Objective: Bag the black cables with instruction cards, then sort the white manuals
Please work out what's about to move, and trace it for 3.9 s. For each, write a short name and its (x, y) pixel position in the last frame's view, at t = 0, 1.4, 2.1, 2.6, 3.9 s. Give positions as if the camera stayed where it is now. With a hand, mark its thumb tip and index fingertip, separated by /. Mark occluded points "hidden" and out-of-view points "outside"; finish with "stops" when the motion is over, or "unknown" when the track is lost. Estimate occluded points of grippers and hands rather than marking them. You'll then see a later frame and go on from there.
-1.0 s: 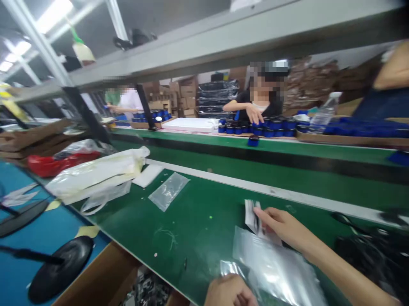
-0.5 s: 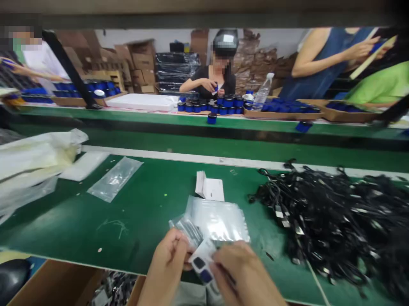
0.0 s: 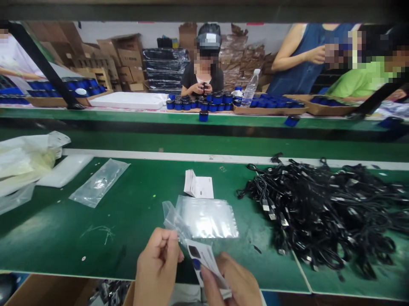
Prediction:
clear zip bag: (175, 222) hidden (183, 222) (187, 226) (204, 241)
printed instruction card: hidden hidden (178, 216) (181, 217) (200, 226)
coiled black cable: hidden (228, 221) (212, 231) (198, 239) (205, 252)

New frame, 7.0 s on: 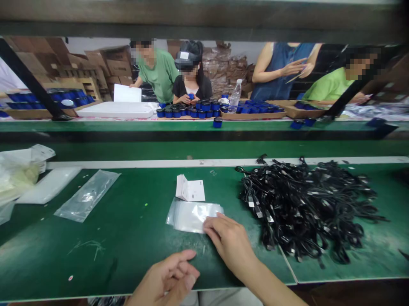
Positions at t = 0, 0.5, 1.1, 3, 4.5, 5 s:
clear zip bag: (198, 218) (186, 240) (186, 241) (173, 241) (184, 236) (181, 244)
printed instruction card: hidden hidden hidden (185, 187) (188, 241) (178, 237)
left hand: (191, 271)/(196, 254) (182, 234)/(188, 234) (189, 261)/(191, 250) (181, 248)/(175, 264) (191, 261)/(195, 267) (193, 252)/(193, 261)
right hand: (208, 226)/(204, 231) (208, 243)/(205, 226) (189, 251)/(193, 255) (188, 195)/(185, 180) (204, 257)/(197, 256) (233, 198)/(240, 198)

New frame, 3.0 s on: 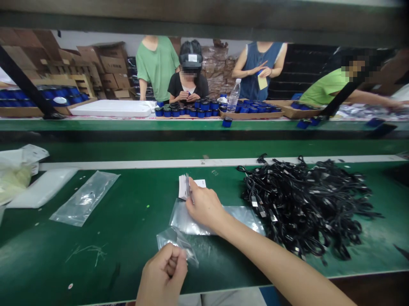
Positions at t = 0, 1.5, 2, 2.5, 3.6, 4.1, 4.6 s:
clear zip bag: (178, 245) (190, 239) (186, 247) hidden (192, 254) (195, 273) (206, 274)
printed instruction card: (188, 188) (194, 244) (183, 240) hidden (193, 254) (199, 280) (210, 279)
coiled black cable: hidden hidden hidden (246, 203) (200, 256) (191, 277) (200, 276)
left hand: (187, 252)/(182, 269) (198, 265)/(203, 271) (199, 255)/(200, 264) unknown
right hand: (191, 197)/(187, 181) (212, 260)/(204, 259) (237, 198)/(244, 198) (240, 209)/(241, 211) (204, 261)/(205, 259) (214, 255)/(211, 267) (216, 251)/(214, 261)

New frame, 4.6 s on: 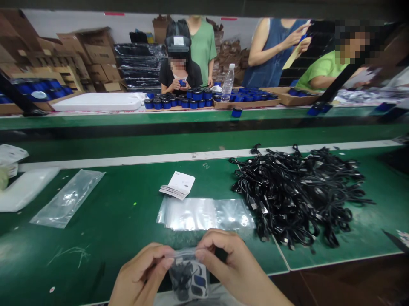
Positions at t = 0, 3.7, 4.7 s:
clear zip bag: (233, 214) (172, 251) (160, 235)
left hand: (172, 258)/(175, 264) (172, 258)/(169, 278) (157, 239)/(158, 249)
right hand: (199, 249)/(197, 260) (196, 225)/(194, 234) (194, 257)/(186, 260)

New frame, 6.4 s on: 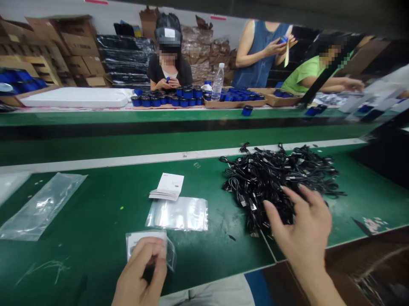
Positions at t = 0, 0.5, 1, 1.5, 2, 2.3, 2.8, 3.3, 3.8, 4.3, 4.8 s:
clear zip bag: (151, 248) (155, 246) (157, 247) (154, 252) (149, 243) (159, 249) (154, 259) (146, 262) (146, 262) (146, 262) (142, 248)
printed instruction card: (147, 246) (151, 241) (154, 241) (151, 246) (149, 242) (158, 249) (148, 258) (143, 259) (143, 259) (143, 259) (141, 246)
coiled black cable: hidden hidden hidden (233, 181) (175, 270) (165, 284) (194, 251) (198, 245) (192, 248) (191, 253) (179, 253)
pile of black cables: (281, 185) (270, 181) (276, 187) stops
left hand: (163, 253)/(164, 259) (169, 244)/(167, 252) (172, 246)/(168, 255) (166, 247)/(166, 255) (151, 245)/(152, 260) (153, 243)/(153, 267) (172, 255)/(175, 260) (176, 252)/(171, 267) (170, 257)/(170, 273) (171, 261)/(165, 272) (162, 263)/(162, 270)
right hand: (266, 204)/(280, 191) (242, 208)/(251, 187) (248, 204)/(238, 198) (234, 179)/(239, 183) (164, 269)/(162, 270) (167, 287)/(166, 276) (198, 255)/(196, 254) (203, 245)/(203, 245) (198, 250)/(196, 249) (197, 254)/(191, 256) (192, 258)/(182, 267)

